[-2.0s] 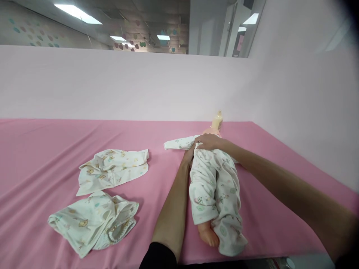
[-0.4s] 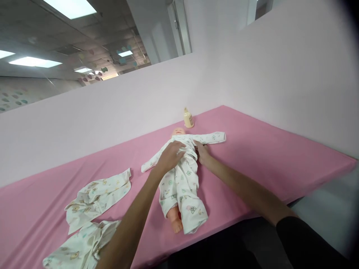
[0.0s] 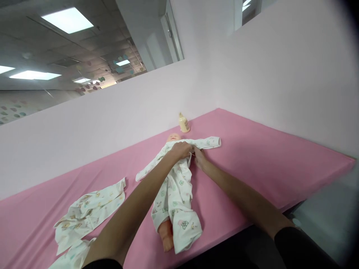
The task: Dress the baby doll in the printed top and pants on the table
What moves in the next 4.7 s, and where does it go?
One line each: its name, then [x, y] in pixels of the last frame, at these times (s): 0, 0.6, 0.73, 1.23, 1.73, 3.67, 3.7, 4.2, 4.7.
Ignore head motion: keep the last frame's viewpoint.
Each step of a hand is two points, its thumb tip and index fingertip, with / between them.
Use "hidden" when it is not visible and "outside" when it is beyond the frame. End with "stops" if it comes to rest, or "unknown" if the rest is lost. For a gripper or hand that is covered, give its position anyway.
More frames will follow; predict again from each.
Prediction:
baby doll: [177, 172] [178, 175] [176, 175] [177, 175] [177, 175] [184, 178] [184, 179] [183, 176] [179, 177]
white pants with green print: [176, 198] [176, 198] [176, 198] [177, 198] [176, 199] [187, 190] [187, 191] [186, 187] [184, 187]
left hand: [188, 154]/[189, 155] [184, 140]/[183, 140] [178, 141]/[178, 138] [178, 157]/[178, 159] [182, 168]/[176, 168] [181, 142]/[185, 142] [180, 142]/[184, 141] [182, 148]/[183, 142] [169, 238]/[177, 231]

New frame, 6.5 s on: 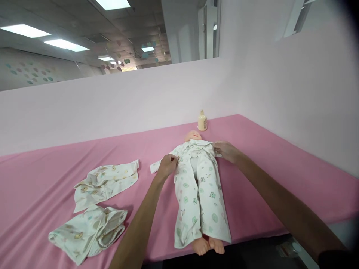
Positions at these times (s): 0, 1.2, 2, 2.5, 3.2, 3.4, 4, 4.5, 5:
white top with green print: [195, 151] [193, 148] [197, 150] [197, 152] [197, 152] [197, 152] [198, 156] stops
left hand: [179, 157]/[176, 162] [181, 140]/[181, 143] [185, 151]/[184, 153] [173, 163]/[176, 160] [185, 164]/[185, 166] [191, 165]/[188, 170] [193, 159]/[193, 153] [195, 153]/[195, 150] [191, 147]/[189, 153]

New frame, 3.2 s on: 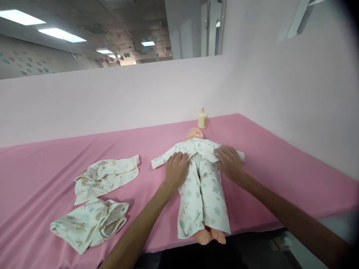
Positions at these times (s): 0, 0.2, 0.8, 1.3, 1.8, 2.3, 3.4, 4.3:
left hand: [186, 160]/[187, 161] [192, 160]/[190, 165] [195, 155]/[194, 149] [196, 149]/[196, 147] [192, 143]/[190, 149] [192, 146]/[192, 145] [193, 175]/[193, 178] [197, 163]/[198, 153]
right hand: [217, 155]/[217, 156] [214, 156]/[218, 163] [208, 153]/[204, 149] [202, 148]/[199, 149] [200, 144]/[205, 147] [200, 146]/[198, 144] [205, 167]/[207, 168] [194, 141]/[194, 138]

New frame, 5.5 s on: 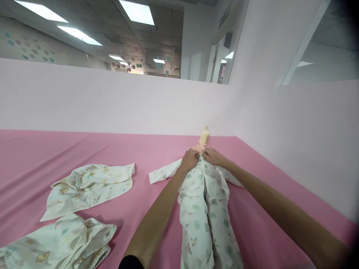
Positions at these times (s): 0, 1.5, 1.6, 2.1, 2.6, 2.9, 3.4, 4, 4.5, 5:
white top with green print: [203, 173] [203, 176] [204, 176] [203, 177] [204, 174] [202, 176] [202, 177] [204, 177] [205, 172] [215, 168]
left hand: [197, 156]/[200, 158] [198, 158]/[201, 156] [201, 159]/[203, 160] [200, 162]/[197, 163] [197, 161]/[196, 163] [197, 163]/[201, 160] [199, 166]/[201, 169] [206, 171]/[200, 173] [203, 167]/[196, 170] [160, 159]/[157, 162]
right hand: [203, 154]/[207, 158] [206, 162]/[207, 162] [205, 160]/[210, 162] [207, 160]/[209, 163] [212, 158]/[216, 163] [207, 172]/[213, 177] [208, 173]/[206, 177] [212, 167]/[215, 172] [215, 166]/[215, 171] unknown

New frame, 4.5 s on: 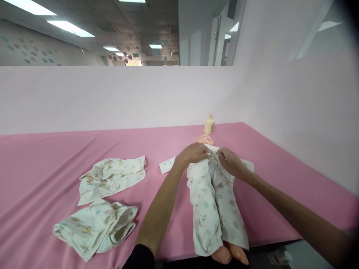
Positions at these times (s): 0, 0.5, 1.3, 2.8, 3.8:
white top with green print: [210, 160] [220, 156] [219, 153] [211, 156] [206, 161]
left hand: [208, 156]/[201, 158] [167, 150]/[165, 153] [198, 153]/[193, 157] [177, 153]/[177, 156] [165, 162]/[166, 166]

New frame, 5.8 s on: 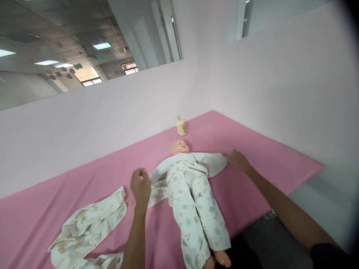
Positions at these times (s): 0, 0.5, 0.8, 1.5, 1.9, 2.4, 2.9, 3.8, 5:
white top with green print: [205, 163] [208, 162] [207, 160] [207, 156] [211, 155] [214, 153] [214, 157] [215, 158] [222, 162]
left hand: [146, 172]/[147, 168] [194, 159]/[196, 158] [194, 159]/[195, 158] [190, 160]/[191, 161] [195, 159]/[196, 159] [201, 158]/[202, 154] [199, 156]/[201, 153] [204, 158]/[202, 151] [210, 159]/[212, 151]
right hand: [222, 152]/[227, 156] [222, 153]/[225, 155] [215, 148]/[220, 152] [225, 139]/[224, 141] [229, 133]/[229, 135] [222, 132]/[224, 134] [223, 144]/[229, 151] [222, 148]/[228, 156] [235, 145]/[235, 152]

